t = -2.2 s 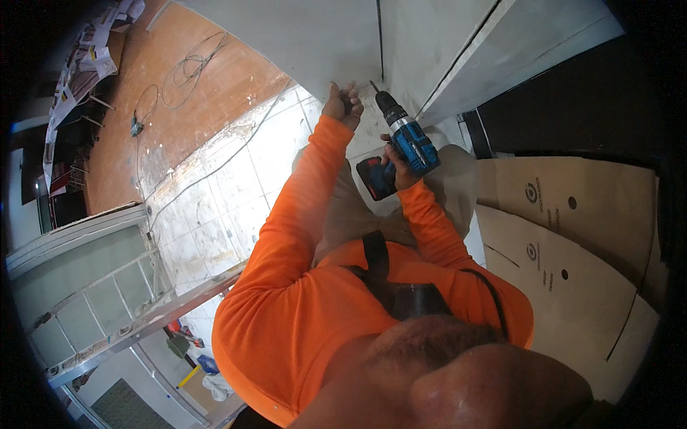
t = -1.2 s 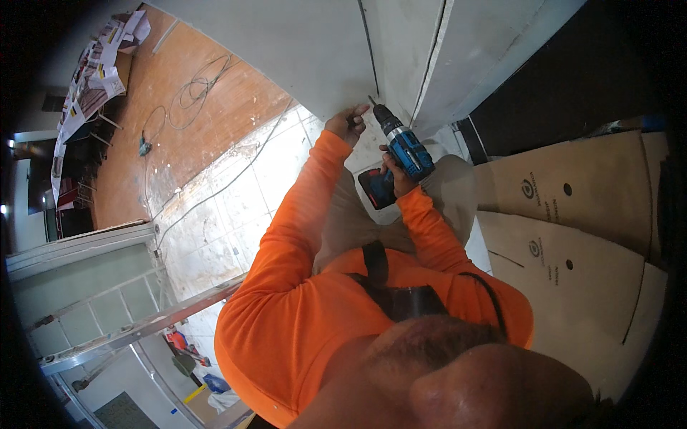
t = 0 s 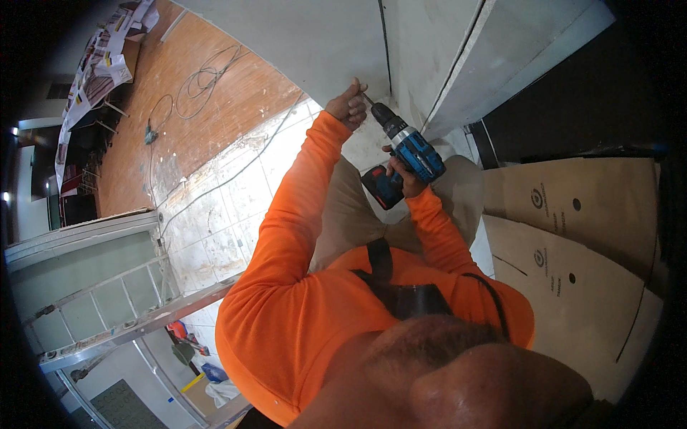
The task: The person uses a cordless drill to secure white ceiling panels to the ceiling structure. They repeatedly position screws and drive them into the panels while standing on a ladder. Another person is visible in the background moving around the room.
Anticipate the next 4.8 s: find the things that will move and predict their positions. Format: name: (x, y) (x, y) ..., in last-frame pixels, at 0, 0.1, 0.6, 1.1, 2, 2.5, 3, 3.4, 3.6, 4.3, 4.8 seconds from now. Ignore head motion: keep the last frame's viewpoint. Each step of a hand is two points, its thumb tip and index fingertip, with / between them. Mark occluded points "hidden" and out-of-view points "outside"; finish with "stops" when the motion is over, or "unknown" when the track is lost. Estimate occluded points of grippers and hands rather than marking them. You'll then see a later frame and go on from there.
blue and black cordless drill: (411, 151) (412, 151) (410, 141) (405, 107) (397, 98) (398, 102) (396, 103) (399, 104) (398, 101) (398, 99) (399, 94)
small black screw: (361, 90) (362, 89) (387, 71) (389, 45) (380, 33) stops
left hand: (353, 80)/(364, 89) (354, 78)/(366, 89) (387, 63)/(394, 75) (391, 45)/(390, 47) (239, 65)/(257, 72) (277, 39)/(251, 51) (283, 38)/(256, 56) (283, 38)/(255, 60) (282, 38)/(256, 59) (281, 39)/(258, 57) (279, 39)/(259, 53)
right hand: (392, 161)/(391, 149) (392, 160)/(391, 148) (388, 147)/(395, 141) (383, 114)/(390, 102) (380, 105)/(383, 95) (383, 111)/(389, 91) (388, 108)/(393, 90) (392, 109)/(392, 93) (389, 110)/(394, 91) stops

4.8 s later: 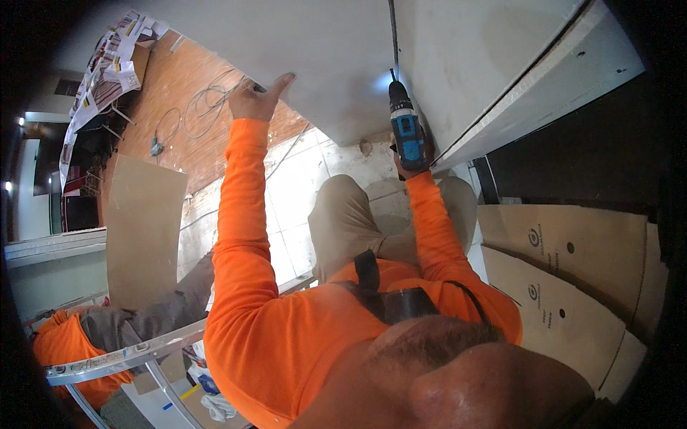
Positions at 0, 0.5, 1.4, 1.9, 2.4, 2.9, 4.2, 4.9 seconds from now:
blue and black cordless drill: (407, 132) (405, 127) (417, 169) (429, 183) (441, 184) (438, 182) (267, 81) (219, 49)
handful of black screws: hidden hidden (344, 148) (359, 127) hidden hidden hidden hidden
small black screw: hidden hidden (349, 125) (358, 96) (379, 103) (384, 101) hidden outside
left hand: (292, 76)/(272, 88) (292, 78)/(268, 84) (345, 126)/(352, 123) (351, 96)/(363, 103) (369, 88)/(382, 101) (380, 84)/(385, 98) outside outside
right hand: (393, 144)/(400, 124) (392, 139)/(396, 128) (394, 179)/(396, 175) (407, 193)/(407, 181) (417, 195)/(418, 180) (417, 191)/(414, 174) (249, 125)/(237, 107) (214, 98)/(211, 71)

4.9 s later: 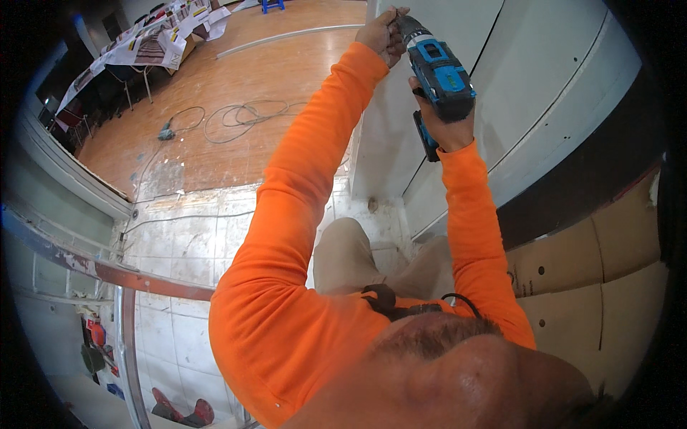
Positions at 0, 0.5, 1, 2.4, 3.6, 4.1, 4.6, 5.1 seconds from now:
blue and black cordless drill: (438, 73) (458, 68) (463, 68) (460, 62) (442, 59) (442, 41) (468, 181) (468, 222)
handful of black screws: hidden hidden hidden hidden hidden hidden (381, 193) (410, 198)
left hand: (390, 8)/(409, 13) (370, 28)/(358, 23) (390, 41)/(379, 31) (390, 38)/(380, 39) (393, 38)/(383, 27) (381, 39)/(356, 23) (383, 185)/(384, 181) (415, 181)/(419, 183)
right hand: (413, 89)/(420, 77) (435, 82)/(437, 68) (444, 91)/(441, 71) (447, 82)/(445, 62) (430, 59)/(430, 32) (449, 55)/(446, 38) (447, 189)/(449, 183) (452, 229)/(453, 222)

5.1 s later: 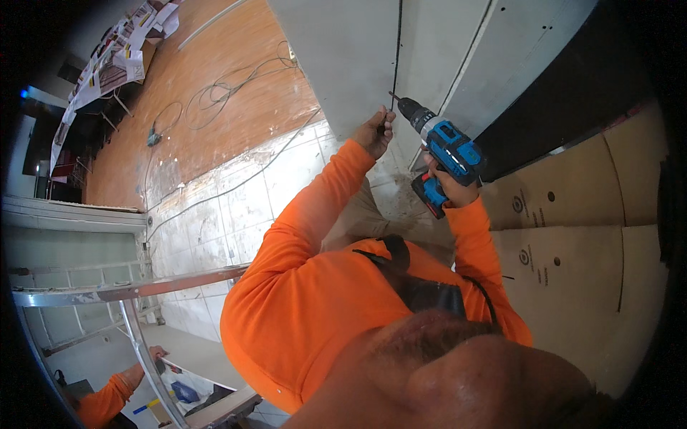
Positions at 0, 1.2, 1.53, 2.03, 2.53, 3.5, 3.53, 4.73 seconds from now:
blue and black cordless drill: (447, 148) (454, 134) (454, 130) (458, 120) (459, 115) outside outside outside
small black screw: (384, 109) (403, 64) (405, 57) (406, 42) (410, 38) hidden hidden hidden
left hand: (382, 111)/(387, 112) (394, 56)/(402, 64) (396, 48)/(403, 57) (397, 28)/(408, 38) (401, 25)/(410, 34) outside outside outside
right hand: (427, 159)/(429, 150) (430, 144)/(432, 135) (430, 136)/(434, 127) (431, 125)/(434, 116) (431, 122)/(436, 110) outside outside outside

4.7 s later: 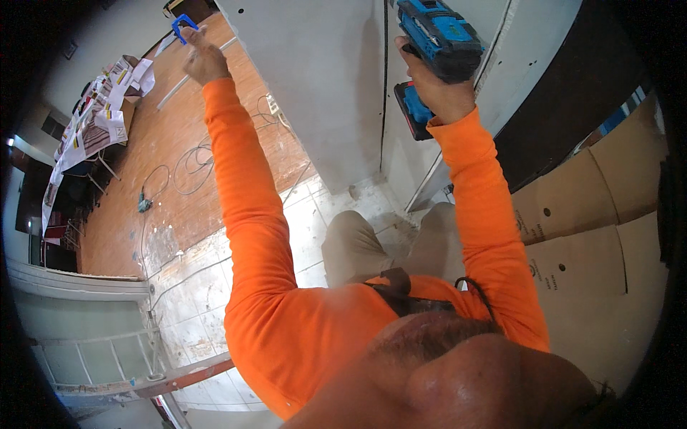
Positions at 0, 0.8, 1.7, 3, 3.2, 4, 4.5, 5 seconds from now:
blue and black cordless drill: (436, 43) (444, 50) (442, 49) (440, 40) (438, 39) (418, 61) (497, 170) (618, 168)
left hand: (191, 30)/(216, 36) (222, 20)/(240, 21) (221, 19)/(242, 24) (220, 16)/(247, 25) (219, 17)/(247, 27) (237, 62)/(248, 72) (345, 158)/(353, 148) (405, 9)/(427, 20)
right hand: (398, 47)/(409, 37) (408, 45)/(411, 40) (406, 45)/(407, 37) (404, 38)/(408, 42) (403, 39)/(406, 44) (391, 83)/(392, 62) (480, 211)/(475, 199) (612, 220)/(597, 199)

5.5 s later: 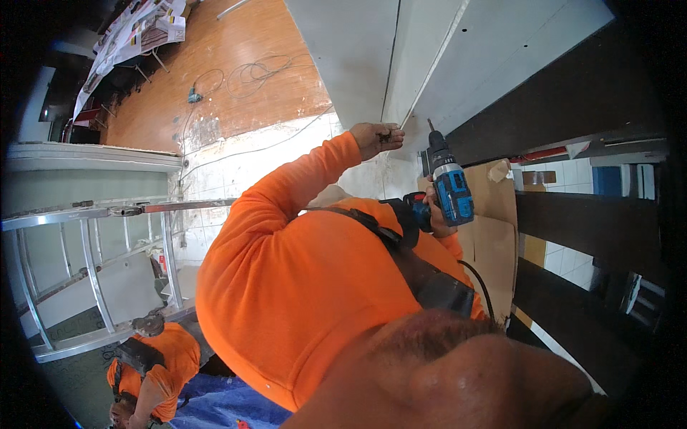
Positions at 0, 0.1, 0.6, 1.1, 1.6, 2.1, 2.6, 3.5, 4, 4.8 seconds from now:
blue and black cordless drill: (450, 189) (453, 191) (444, 193) (431, 175) (427, 168) (428, 160) (424, 157) (416, 125) (415, 49) (432, 32)
handful of black screws: (384, 137) (385, 141) (388, 156) (387, 126) (376, 126) (374, 113) (376, 82) hidden hidden hidden
small black screw: hidden hidden hidden hidden hidden (391, 102) (395, 65) (398, 42) outside outside
left hand: (388, 129)/(397, 130) (392, 130)/(400, 131) (399, 140)/(401, 148) (400, 109)/(405, 120) (387, 103)/(388, 120) (386, 93)/(390, 99) (388, 59)/(390, 66) (397, 35)/(400, 46) outside outside
right hand: (427, 191)/(431, 180) (431, 192)/(435, 180) (422, 193)/(425, 182) (410, 179)/(414, 173) (404, 172)/(408, 162) (405, 163)/(408, 152) (401, 158)/(406, 152) (390, 122)/(399, 116) (390, 55)/(399, 43) (403, 37)/(411, 22)

